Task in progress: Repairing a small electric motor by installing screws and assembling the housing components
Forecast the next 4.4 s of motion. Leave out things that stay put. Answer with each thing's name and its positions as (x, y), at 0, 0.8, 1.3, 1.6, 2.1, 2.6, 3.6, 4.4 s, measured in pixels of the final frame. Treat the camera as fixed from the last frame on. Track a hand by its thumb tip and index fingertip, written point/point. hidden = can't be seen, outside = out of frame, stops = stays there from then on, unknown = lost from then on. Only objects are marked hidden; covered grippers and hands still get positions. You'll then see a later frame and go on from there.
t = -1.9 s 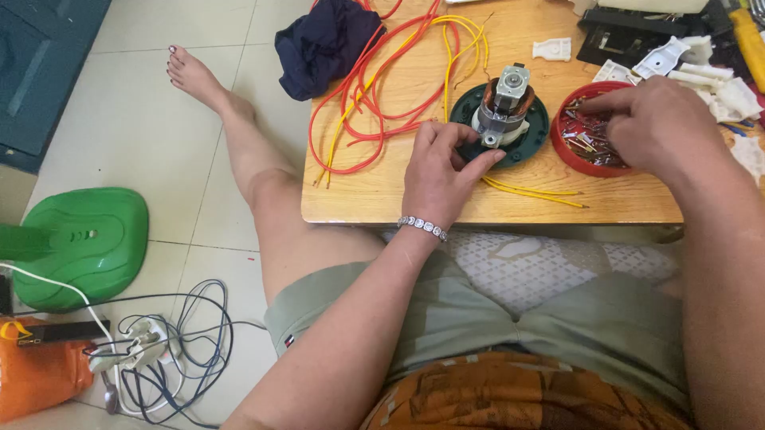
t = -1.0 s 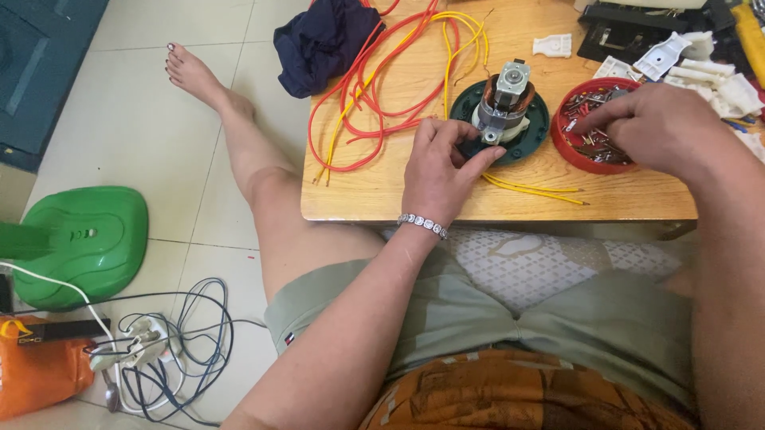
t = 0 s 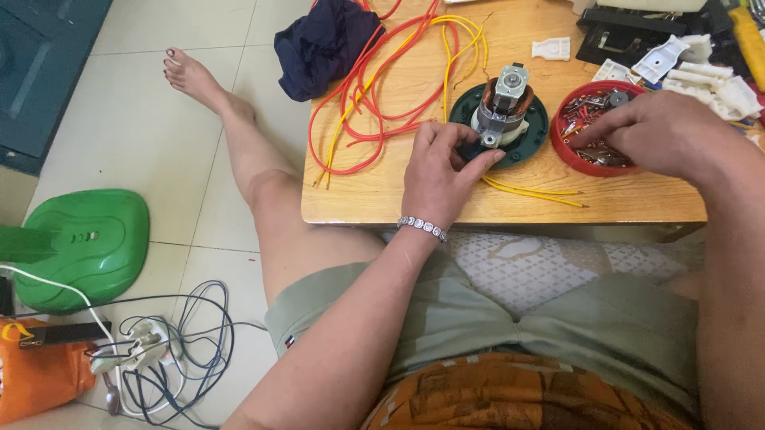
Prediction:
left hand: (497, 157)/(472, 140) (497, 158)/(472, 143) (496, 156)/(472, 142) (496, 157)/(473, 143) (494, 155)/(472, 143) (495, 155)/(472, 144) (491, 163)/(480, 151) (493, 159)/(474, 156)
right hand: (622, 140)/(586, 144) (639, 141)/(599, 143) (659, 145)/(612, 157) (644, 154)/(598, 157) (627, 144)/(593, 149) (646, 149)/(599, 163) (687, 138)/(651, 134) (692, 142)/(654, 128)

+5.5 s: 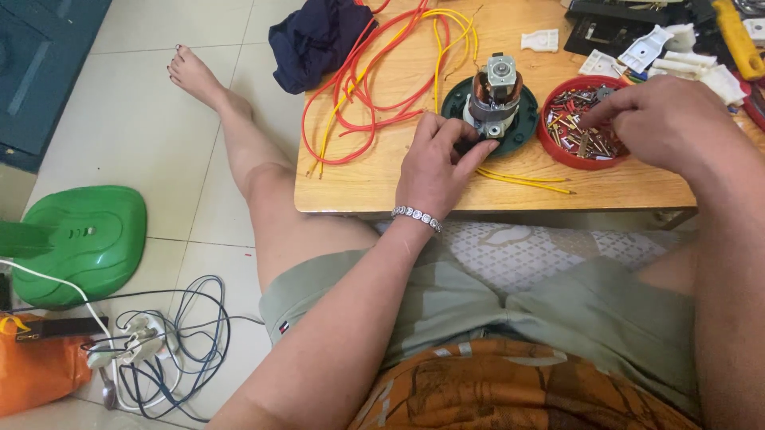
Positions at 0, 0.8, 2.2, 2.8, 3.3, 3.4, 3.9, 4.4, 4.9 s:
small electric motor on round green base: (493, 105) (493, 106) (492, 106) (494, 107) (496, 108) (496, 110) (500, 122) stops
round red dish of screws: (588, 122) (588, 122) (572, 129) stops
small metal screw: hidden hidden (565, 116) (540, 113) (540, 108) (540, 108) (545, 112) (543, 120) (536, 127)
left hand: (491, 146)/(471, 144) (491, 146)/(471, 146) (491, 148)/(471, 145) (494, 151)/(478, 146) (500, 147)/(457, 83) (503, 150)/(456, 88) (517, 161)/(455, 81) (520, 167)/(461, 87) (520, 167)/(461, 88)
right hand: (637, 124)/(599, 127) (627, 133)/(580, 128) (579, 114)/(584, 105) (556, 118)/(554, 105) (552, 106)/(549, 112) (553, 109)/(549, 114) (557, 112)/(562, 107) (558, 125)/(556, 110) (549, 132)/(549, 119)

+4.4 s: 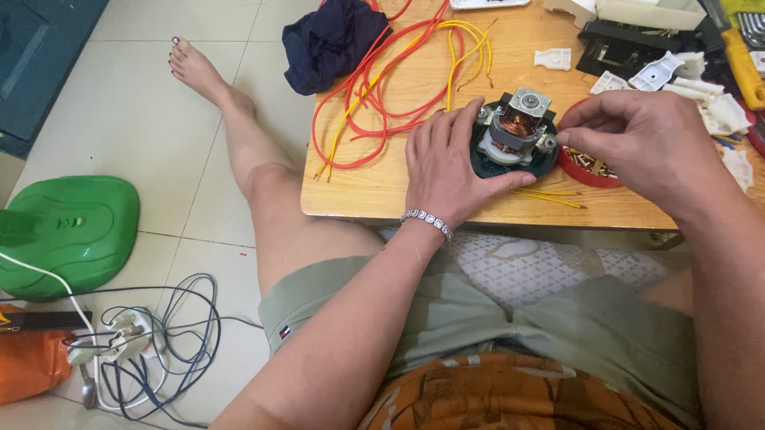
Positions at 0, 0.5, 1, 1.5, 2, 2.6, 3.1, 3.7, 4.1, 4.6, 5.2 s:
right hand: (571, 142)/(569, 127) (560, 148)/(562, 135) (552, 150)/(563, 136) (562, 144)/(564, 135) (562, 132)/(563, 136) (562, 134)/(565, 136) (564, 134)/(567, 136) (570, 131)/(571, 135) (567, 136)/(566, 137) stops

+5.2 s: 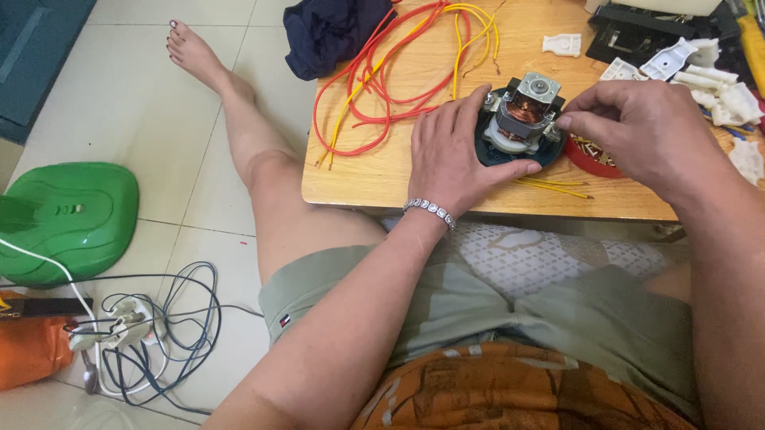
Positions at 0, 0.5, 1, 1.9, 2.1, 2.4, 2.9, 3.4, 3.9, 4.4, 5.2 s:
right hand: (572, 124)/(573, 117) (560, 132)/(566, 119) (575, 134)/(571, 120) (568, 133)/(569, 117) (567, 135)/(573, 122) (560, 135)/(572, 124) (569, 136)/(569, 125) (563, 140)/(569, 127) (562, 141)/(569, 126) (569, 137)/(570, 127) (568, 134)/(568, 127)

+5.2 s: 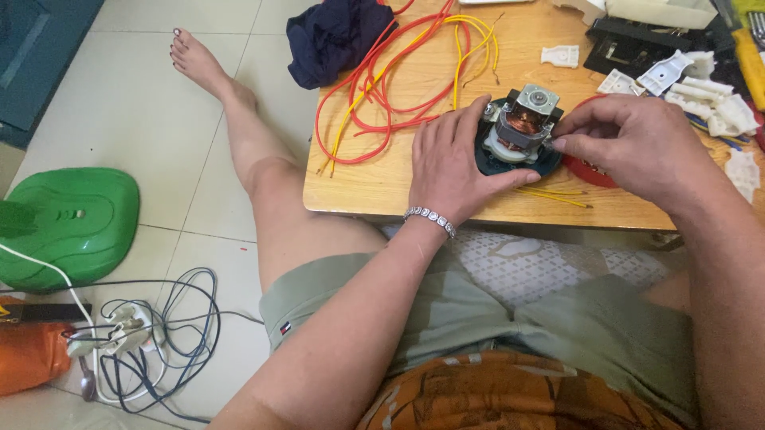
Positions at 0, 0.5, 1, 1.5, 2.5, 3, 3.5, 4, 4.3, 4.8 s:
small metal screw: (552, 142) (549, 140) (547, 141) (555, 137) (550, 135) (552, 136) (550, 136) (557, 127) (564, 119) (565, 123)
orange-handled screwdriver: hidden hidden hidden hidden (696, 130) (696, 130) (696, 130) (696, 130) (690, 124) (681, 117)
left hand: (535, 179)/(482, 98) (535, 179)/(482, 97) (535, 178)/(482, 97) (531, 171)/(483, 102) (528, 158)/(497, 97) (525, 145)/(494, 86) (524, 147)/(502, 91) (529, 155)/(499, 90) (528, 152)/(488, 80) (548, 147)/(528, 96)
right hand: (565, 147)/(566, 139) (561, 145)/(567, 137) (563, 145)/(567, 139) (568, 140)/(563, 130) (560, 140)/(554, 126) (563, 138)/(561, 129) (561, 136)/(561, 134) (571, 131)/(565, 121) (687, 100)/(685, 98) (680, 158)/(706, 151)

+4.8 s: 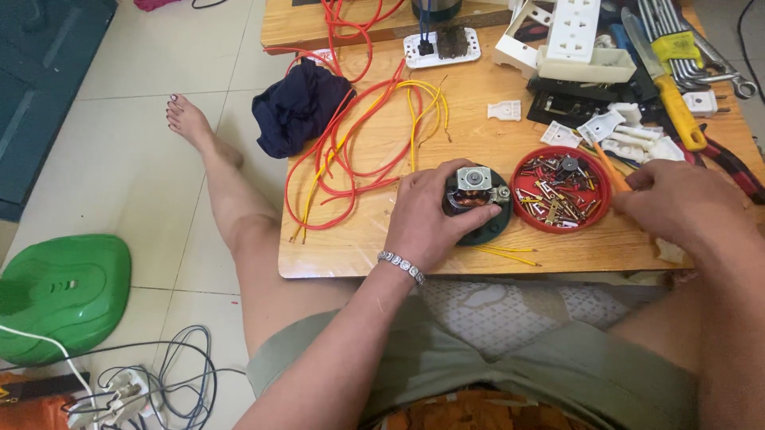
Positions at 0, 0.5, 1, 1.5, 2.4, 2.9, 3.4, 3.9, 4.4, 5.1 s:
small electric motor on round green base: (475, 197) (460, 168) (466, 167) (469, 182) (459, 151) stops
round red dish of screws: (559, 189) (556, 186) (575, 168) (570, 171) stops
small metal screw: (503, 192) (487, 161) hidden hidden (480, 139) stops
orange-handled screwdriver: (612, 171) (518, 212) (528, 200) (520, 188) (542, 172) (520, 177) stops
left hand: (491, 215)/(470, 169) (495, 200)/(457, 151) (491, 197)/(430, 116) (496, 228)/(467, 130) (484, 192)/(433, 108) stops
right hand: (618, 205)/(642, 196) (524, 211)/(510, 216) (528, 204)/(517, 207) (524, 183)/(517, 185) (550, 183)/(526, 183) (530, 196)/(521, 182) (532, 196)/(522, 184) (530, 194)/(522, 180) (527, 198)/(518, 183) (528, 196)/(515, 187)

